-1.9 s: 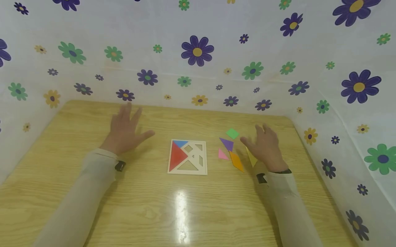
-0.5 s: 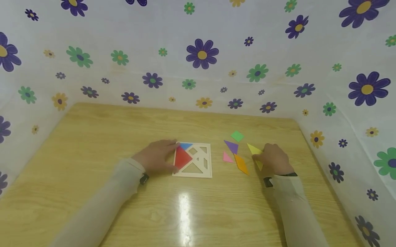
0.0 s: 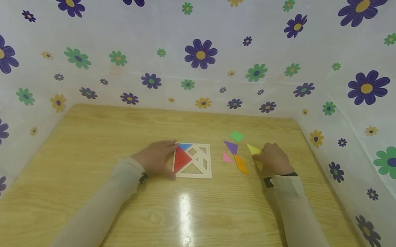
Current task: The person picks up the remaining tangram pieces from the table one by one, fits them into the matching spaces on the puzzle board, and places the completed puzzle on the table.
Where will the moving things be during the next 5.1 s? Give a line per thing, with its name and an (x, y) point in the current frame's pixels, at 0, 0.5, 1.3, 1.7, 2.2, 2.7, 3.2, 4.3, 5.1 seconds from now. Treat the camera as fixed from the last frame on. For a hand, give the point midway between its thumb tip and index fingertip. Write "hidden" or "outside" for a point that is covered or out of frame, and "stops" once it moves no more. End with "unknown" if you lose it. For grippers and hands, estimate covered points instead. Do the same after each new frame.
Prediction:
large yellow triangle tangram piece: (256, 154) (253, 152) (252, 151) (249, 150) (246, 148) (242, 147) (239, 143) (202, 161) (198, 166)
right hand: (257, 158) (253, 151) (255, 157) (251, 154) (249, 148) (247, 144) (244, 142) (208, 156) (204, 161)

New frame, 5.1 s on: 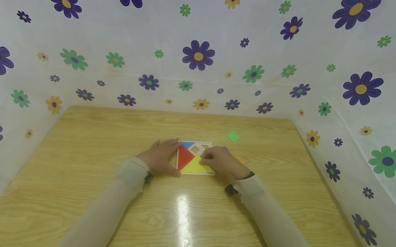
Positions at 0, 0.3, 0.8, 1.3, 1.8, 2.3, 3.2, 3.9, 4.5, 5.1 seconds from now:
right hand: (202, 162) (202, 162) (202, 162) (203, 162) (203, 163) (223, 147) (237, 151) (238, 161) (236, 160) (234, 156)

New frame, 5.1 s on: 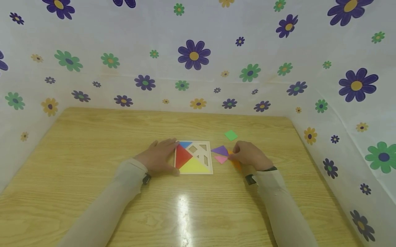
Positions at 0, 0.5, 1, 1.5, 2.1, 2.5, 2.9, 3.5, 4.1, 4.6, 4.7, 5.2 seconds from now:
orange parallelogram tangram piece: (236, 162) (233, 153) (233, 149) (231, 145) (229, 142) (229, 140) (228, 140) (223, 142) (211, 149) (205, 154) (205, 156) (206, 160)
right hand: (232, 155) (233, 151) (234, 147) (232, 143) (231, 140) (232, 137) (233, 137) (226, 140) (214, 144) (207, 148) (207, 149) (207, 154)

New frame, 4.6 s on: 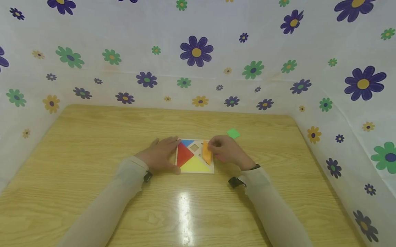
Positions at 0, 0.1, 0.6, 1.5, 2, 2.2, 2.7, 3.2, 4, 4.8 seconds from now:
green square tangram piece: (233, 134) (233, 134) (233, 134) (233, 134) (233, 134) (233, 134) (233, 133) (234, 136) (235, 141) (236, 147)
right hand: (209, 147) (209, 148) (209, 152) (212, 155) (221, 143) (235, 138) (233, 142) (233, 144) (235, 141) (239, 149)

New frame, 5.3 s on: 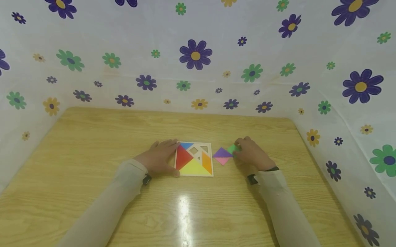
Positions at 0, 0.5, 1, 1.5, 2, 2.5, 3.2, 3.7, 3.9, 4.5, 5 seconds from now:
green square tangram piece: (234, 150) (234, 150) (235, 150) (239, 154) (237, 143) (224, 142) (198, 149) (195, 151) stops
right hand: (235, 147) (233, 148) (234, 149) (238, 148) (237, 139) (228, 139) (201, 143) (198, 145) stops

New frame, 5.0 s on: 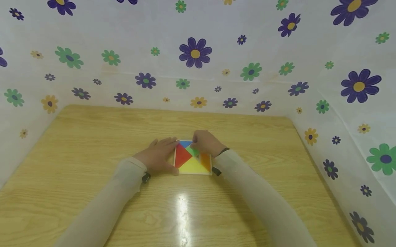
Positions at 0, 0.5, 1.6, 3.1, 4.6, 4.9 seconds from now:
right hand: (194, 144) (195, 144) (194, 146) (229, 142) (223, 160) (221, 157)

